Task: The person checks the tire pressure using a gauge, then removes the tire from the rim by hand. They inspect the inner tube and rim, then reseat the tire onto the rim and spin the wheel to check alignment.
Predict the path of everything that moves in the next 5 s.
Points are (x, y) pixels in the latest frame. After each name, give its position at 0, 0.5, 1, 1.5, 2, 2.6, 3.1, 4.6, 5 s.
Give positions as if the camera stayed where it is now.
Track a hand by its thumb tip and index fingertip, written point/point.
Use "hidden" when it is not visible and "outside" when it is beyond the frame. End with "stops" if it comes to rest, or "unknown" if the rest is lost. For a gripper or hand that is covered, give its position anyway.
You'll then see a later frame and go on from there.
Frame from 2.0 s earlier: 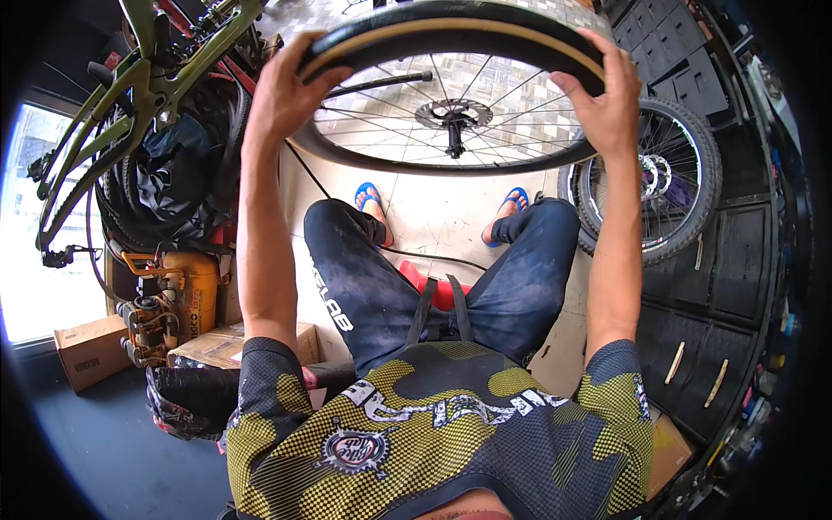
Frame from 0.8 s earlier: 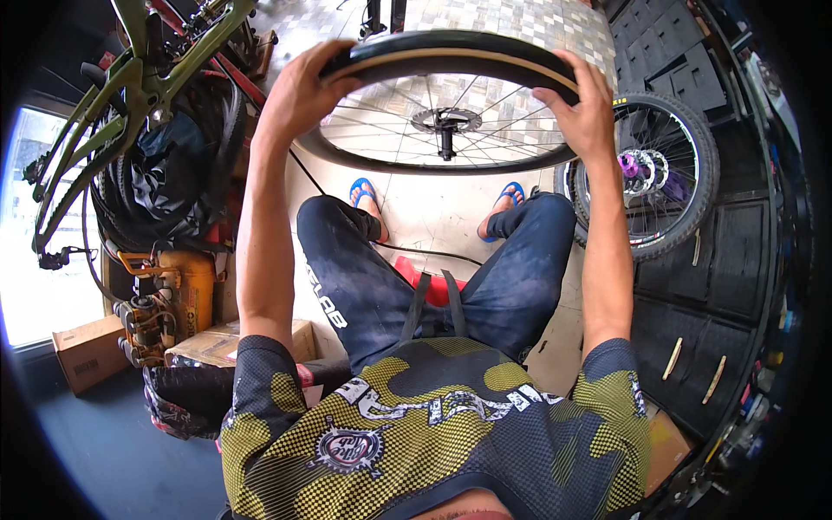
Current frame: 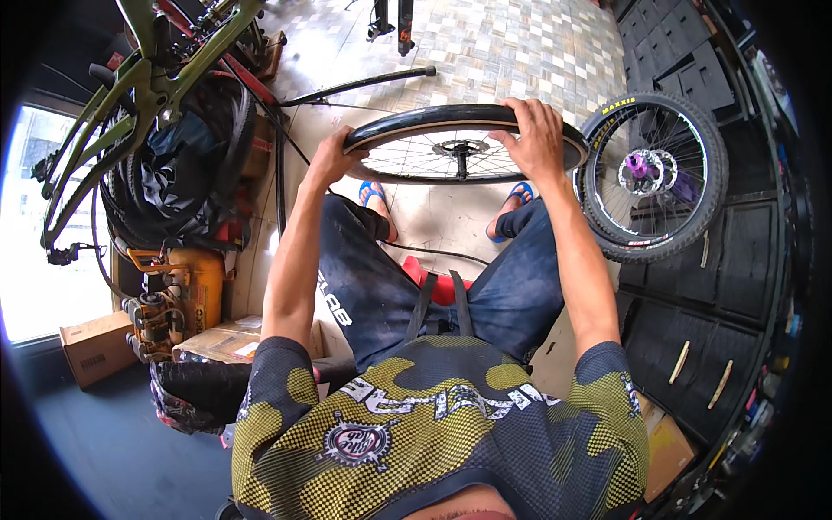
black bicycle wheel with tan-wall tire: (460, 146) (430, 138) (457, 147) (468, 140) (440, 138) (437, 175) (458, 158) (450, 145) (454, 141)
left hand: (370, 150)/(363, 126) (438, 103)/(443, 71) (415, 134)/(398, 82) (392, 117)/(379, 96) (442, 123)/(428, 95) (419, 203)/(392, 148) (364, 181)/(353, 158) (393, 133)/(381, 111) (408, 114)/(391, 93)
right hand: (489, 133)/(505, 101) (553, 145)/(583, 118) (524, 137)/(542, 103) (571, 147)/(590, 129) (519, 122)/(546, 85) (489, 189)/(506, 158) (553, 162)/(569, 139) (567, 135)/(579, 117) (554, 147)/(569, 120)

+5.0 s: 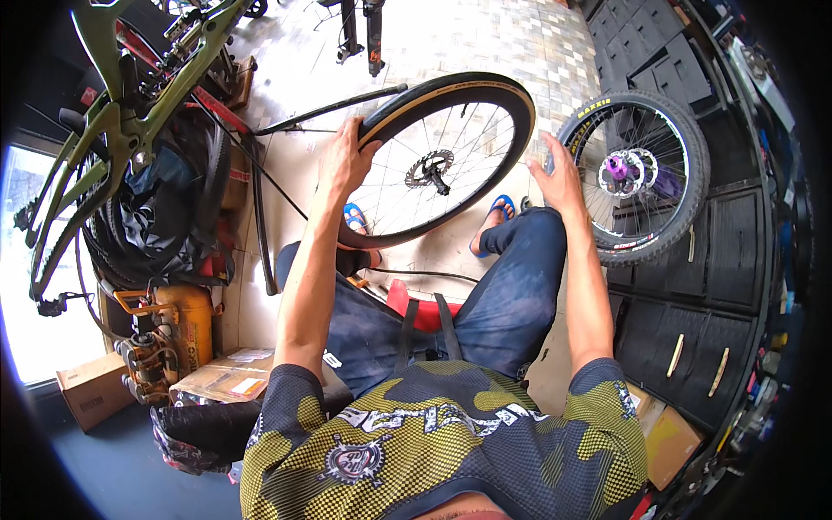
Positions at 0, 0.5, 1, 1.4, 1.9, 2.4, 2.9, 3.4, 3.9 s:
black bicycle wheel with tan-wall tire: (430, 166) (453, 169) (453, 179) (452, 198) (465, 218) (467, 224) stops
left hand: (381, 143)/(363, 121) (420, 142)/(404, 115) (415, 171)/(407, 142) (418, 241)/(412, 217) (448, 305)/(452, 274) (461, 322)/(467, 288) (451, 308)/(455, 280) (448, 316)/(452, 291) (427, 310)/(435, 283)
right hand: (532, 162)/(546, 133) (526, 155)/(546, 122) (503, 157)/(519, 121) (516, 207)/(530, 179) (549, 245)/(563, 225) (555, 255)/(570, 236) (548, 253)/(562, 231) (547, 256)/(567, 234) (577, 213)/(574, 185)

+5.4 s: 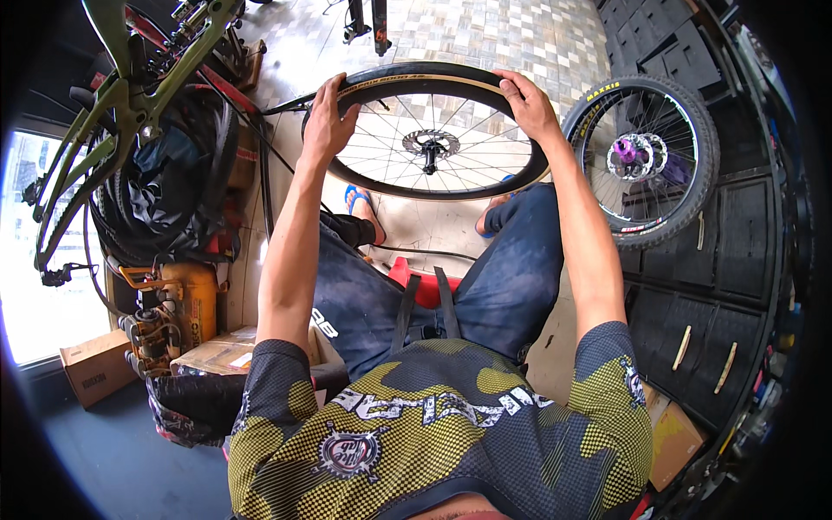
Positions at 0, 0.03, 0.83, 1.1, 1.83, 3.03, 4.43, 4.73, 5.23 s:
black bicycle wheel with tan-wall tire: (429, 136) (429, 137) (426, 169) (428, 159) (425, 173) stops
left hand: (355, 104)/(342, 73) (355, 104)/(341, 73) (365, 186)/(326, 161) (415, 177)/(381, 140) (432, 132)/(399, 119) (425, 125)/(403, 111) (419, 110)/(402, 120) (430, 84)/(410, 114) (427, 89)/(413, 112)
right hand: (499, 80)/(495, 73) (499, 80)/(495, 73) (483, 171)/(497, 147) (466, 161)/(484, 134) (439, 129)/(458, 115) (437, 123)/(453, 112) (452, 120)/(458, 110) (446, 99)/(460, 111) (442, 89)/(452, 105)

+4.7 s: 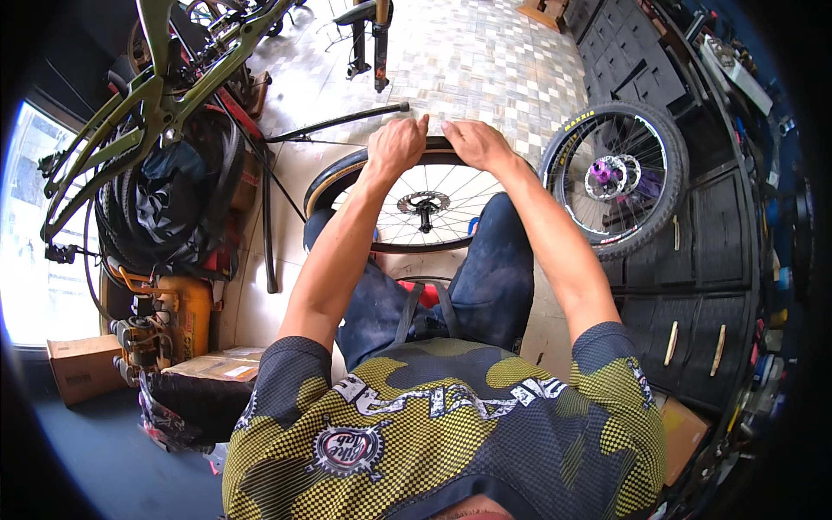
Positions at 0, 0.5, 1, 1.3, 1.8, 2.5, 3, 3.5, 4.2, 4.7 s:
left hand: (427, 116)/(410, 143) (425, 121)/(412, 141) (422, 118)/(412, 134) (425, 129)/(408, 136) (409, 151)/(393, 140) (414, 147)/(393, 144) (413, 149)/(395, 142) (444, 148)/(422, 140) (441, 144)/(420, 138) (426, 152)/(404, 140)
right hand: (441, 129)/(451, 141) (437, 120)/(444, 136) (440, 116)/(450, 135) (434, 129)/(447, 138) (419, 147)/(436, 143) (418, 144)/(435, 141) (418, 151)/(429, 132) (453, 151)/(458, 139) (448, 144)/(459, 140) (445, 161)/(460, 140)

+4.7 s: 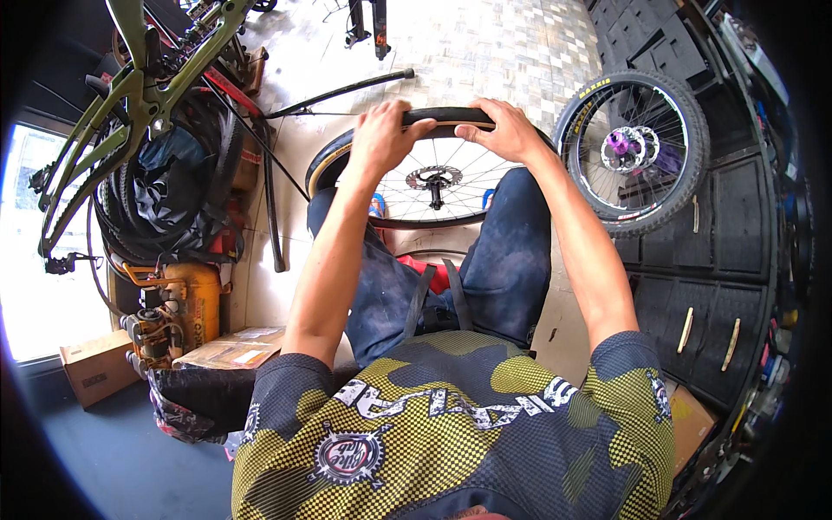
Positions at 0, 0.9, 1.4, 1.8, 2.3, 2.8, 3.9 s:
left hand: (431, 123)/(406, 110) (423, 117)/(401, 114) (420, 124)/(401, 109) (410, 121)/(397, 116) (413, 121)/(397, 115) (412, 120)/(395, 111) (460, 118)/(435, 113)
right hand: (452, 133)/(468, 109) (434, 112)/(449, 108) (429, 124)/(446, 105) (415, 117)/(431, 113) (420, 116)/(435, 112) (418, 124)/(428, 98) (464, 118)/(477, 112)

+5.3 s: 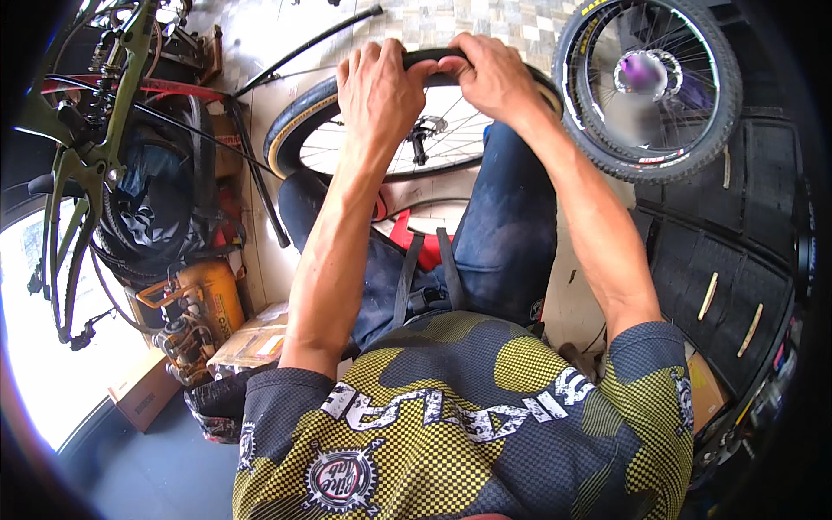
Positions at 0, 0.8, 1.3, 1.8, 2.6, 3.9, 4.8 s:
black bicycle wheel with tan-wall tire: (417, 122) (404, 141) (394, 134) (395, 131) (392, 134) (407, 134) (410, 131)
left hand: (428, 62)/(398, 56) (374, 90)/(350, 81) (384, 79)/(355, 77) (386, 74)/(357, 70) (370, 81)/(342, 81) (423, 70)/(386, 66) (373, 100)/(340, 69)
right hand: (438, 58)/(453, 52) (413, 87)/(432, 52) (391, 74)/(418, 56) (391, 74)/(412, 47) (375, 71)/(400, 57) (431, 65)/(440, 55) (445, 84)/(446, 49)

